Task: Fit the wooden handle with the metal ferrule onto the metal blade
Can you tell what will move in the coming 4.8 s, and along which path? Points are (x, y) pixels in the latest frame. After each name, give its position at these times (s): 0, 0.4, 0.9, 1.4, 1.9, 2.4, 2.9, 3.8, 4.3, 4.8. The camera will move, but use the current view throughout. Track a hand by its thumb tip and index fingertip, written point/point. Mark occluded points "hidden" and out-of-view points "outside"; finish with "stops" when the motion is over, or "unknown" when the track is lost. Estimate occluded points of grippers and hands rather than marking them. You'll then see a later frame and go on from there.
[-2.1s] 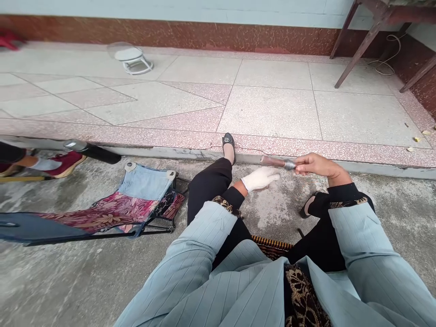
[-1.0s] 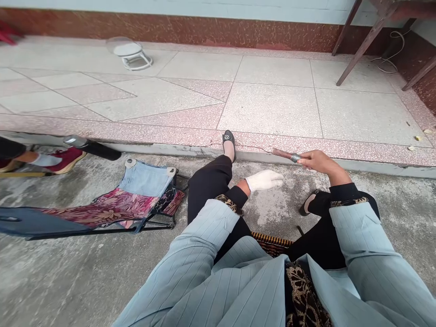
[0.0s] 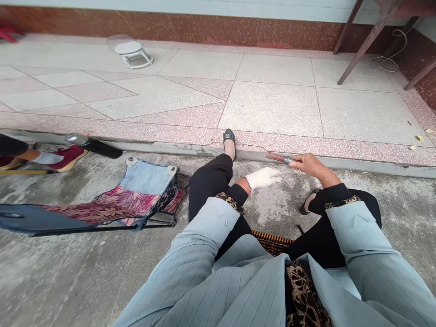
wooden handle with metal ferrule: (287, 161) (289, 193) (296, 153) (288, 192) (297, 157) (287, 184) (298, 161) (292, 167) (307, 143) (291, 188)
curved metal blade: hidden hidden hidden (259, 186) (260, 193) (261, 199) (269, 194) (271, 189) (266, 199) (267, 196)
right hand: (288, 165)/(289, 167) (291, 193)/(298, 192) (294, 156)/(299, 161) (293, 194)/(302, 194) (296, 161)/(303, 166) (292, 184)/(297, 185) (297, 164)/(304, 168) (294, 170)/(301, 173) (313, 144)/(312, 151) (293, 191)/(302, 190)

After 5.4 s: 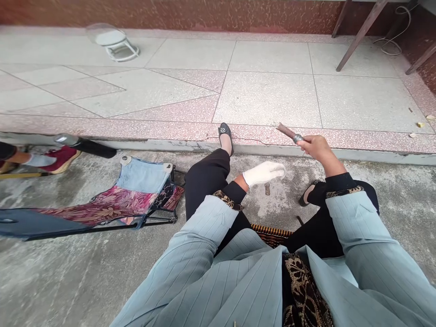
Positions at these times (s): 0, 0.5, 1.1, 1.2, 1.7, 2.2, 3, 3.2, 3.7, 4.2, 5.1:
wooden handle with metal ferrule: (297, 139) (293, 154) (295, 144) (292, 170) (294, 146) (294, 154) (288, 180) (297, 145) (292, 178) (297, 139) (294, 144)
curved metal blade: (268, 189) (267, 184) (264, 192) (265, 191) (267, 186) (265, 185) (269, 177) (264, 185) (262, 187) stops
left hand: (284, 172)/(283, 177) (278, 161)/(277, 165) (280, 170)/(278, 174) (275, 163)/(276, 167) (282, 170)/(279, 174) (277, 160)/(277, 168) (277, 160)/(277, 164) (284, 167)/(282, 174) (280, 170)/(278, 174) (285, 174)/(283, 179) (285, 170)/(282, 175)
right hand: (296, 143)/(300, 149) (295, 162)/(296, 165) (295, 150)/(299, 153) (293, 173)/(299, 174) (294, 151)/(301, 157) (295, 161)/(297, 165) (294, 180)/(298, 182) (294, 149)/(304, 157) (293, 183)/(300, 180) (293, 142)/(299, 150) (291, 150)/(297, 156)

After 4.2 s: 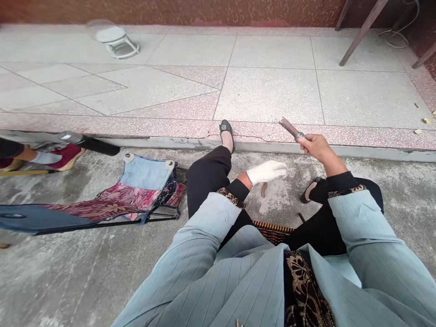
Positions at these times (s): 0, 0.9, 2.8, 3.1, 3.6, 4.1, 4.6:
wooden handle with metal ferrule: (299, 136) (296, 140) (290, 149) (286, 181) (294, 140) (294, 147) (295, 147)
left hand: (286, 171)/(284, 176) (287, 167)/(283, 172) (282, 168)/(277, 171) (282, 168)/(280, 171) (285, 170)/(284, 174) (282, 159)/(281, 164) (286, 174)/(285, 178)
right hand: (295, 139)/(301, 147) (292, 147)/(299, 153) (288, 153)/(290, 151) (292, 185)/(295, 185) (292, 143)/(296, 148) (293, 156)/(296, 159) (295, 151)/(298, 152)

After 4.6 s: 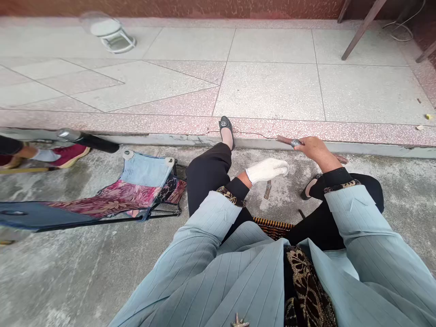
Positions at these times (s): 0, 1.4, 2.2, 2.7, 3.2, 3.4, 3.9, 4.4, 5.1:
wooden handle with metal ferrule: (295, 144) (307, 128) (288, 173) (292, 158) (304, 131) (301, 133) (289, 181) (293, 141) (293, 140)
curved metal blade: (268, 189) hidden (279, 184) (280, 186) (275, 185) (272, 187) (271, 176) (273, 184) hidden
left hand: (286, 171)/(285, 175) (283, 159)/(283, 165) (277, 156)/(277, 160) (286, 172)/(283, 177) (282, 160)/(282, 165) (287, 173)/(286, 178) (277, 156)/(277, 160) (285, 171)/(285, 175) (285, 167)/(284, 171)
right hand: (295, 148)/(298, 149) (308, 130)/(308, 138) (293, 177)/(290, 178) (292, 161)/(296, 161) (302, 134)/(300, 140) (296, 135)/(299, 139) (296, 183)/(299, 184) (290, 145)/(295, 148) (291, 144)/(294, 148)

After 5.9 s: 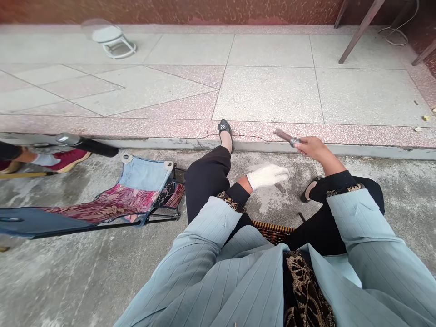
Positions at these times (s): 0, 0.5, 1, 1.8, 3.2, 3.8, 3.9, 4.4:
wooden handle with metal ferrule: (294, 142) (293, 167) (293, 157) (291, 150) (297, 142) (291, 176) (293, 152) (293, 161)
curved metal blade: hidden (270, 192) (267, 193) (268, 191) (271, 185) (264, 184) (264, 186) (271, 193)
left hand: (287, 177)/(285, 181) (282, 166)/(282, 170) (282, 171)/(281, 173) (284, 171)/(283, 173) (282, 162)/(281, 167) (279, 163)/(279, 166) (281, 163)/(281, 167) (284, 171)/(283, 175)
right hand: (291, 145)/(295, 148) (296, 173)/(292, 173) (294, 161)/(301, 163) (292, 154)/(298, 158) (296, 147)/(298, 154) (295, 175)/(298, 177) (294, 160)/(295, 163) (293, 165)/(300, 166)

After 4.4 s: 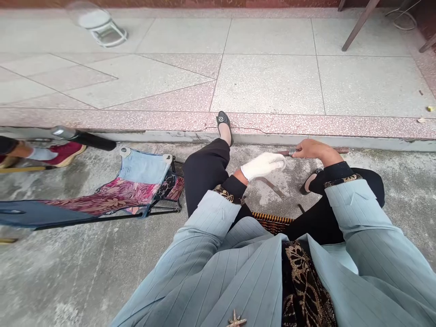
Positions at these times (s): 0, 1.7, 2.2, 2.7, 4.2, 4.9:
wooden handle with metal ferrule: (292, 153) hidden (294, 135) (294, 144) (290, 154) (291, 169)
curved metal blade: (270, 185) (260, 185) (263, 182) (265, 180) (261, 185) (266, 175)
left hand: (283, 164)/(282, 168) (279, 160)/(279, 162) (283, 163)/(283, 167) (277, 155)/(277, 158) (281, 160)/(280, 165) (278, 158)/(278, 162)

